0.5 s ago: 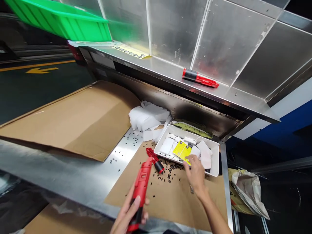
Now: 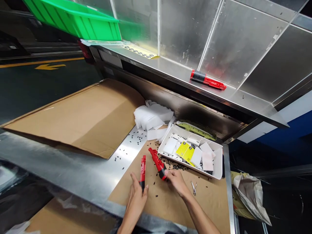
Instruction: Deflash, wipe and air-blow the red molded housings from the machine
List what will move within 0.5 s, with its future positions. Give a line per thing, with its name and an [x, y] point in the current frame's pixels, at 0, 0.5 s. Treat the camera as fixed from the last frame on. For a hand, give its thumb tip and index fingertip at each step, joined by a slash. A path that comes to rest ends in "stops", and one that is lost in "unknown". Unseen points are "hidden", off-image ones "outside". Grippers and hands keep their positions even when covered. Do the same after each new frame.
red housing with black grip: [143, 173] [158, 170]
red housing with black grip: [158, 164] [184, 172]
left hand: [147, 181]/[132, 174] [170, 177]/[172, 170]
right hand: [164, 170]/[163, 179] [191, 190]/[182, 202]

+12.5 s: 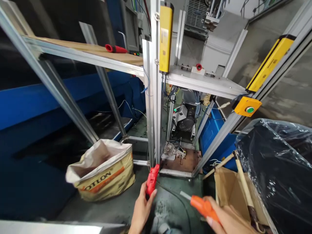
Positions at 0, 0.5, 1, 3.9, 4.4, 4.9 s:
red housing with black grip: [152, 180] [157, 188] [145, 185] hidden hidden hidden
orange air blow gun: hidden [192, 209] [181, 214] hidden hidden hidden
left hand: [158, 188]/[153, 183] [151, 193]/[151, 186] [145, 183]/[148, 176] unknown

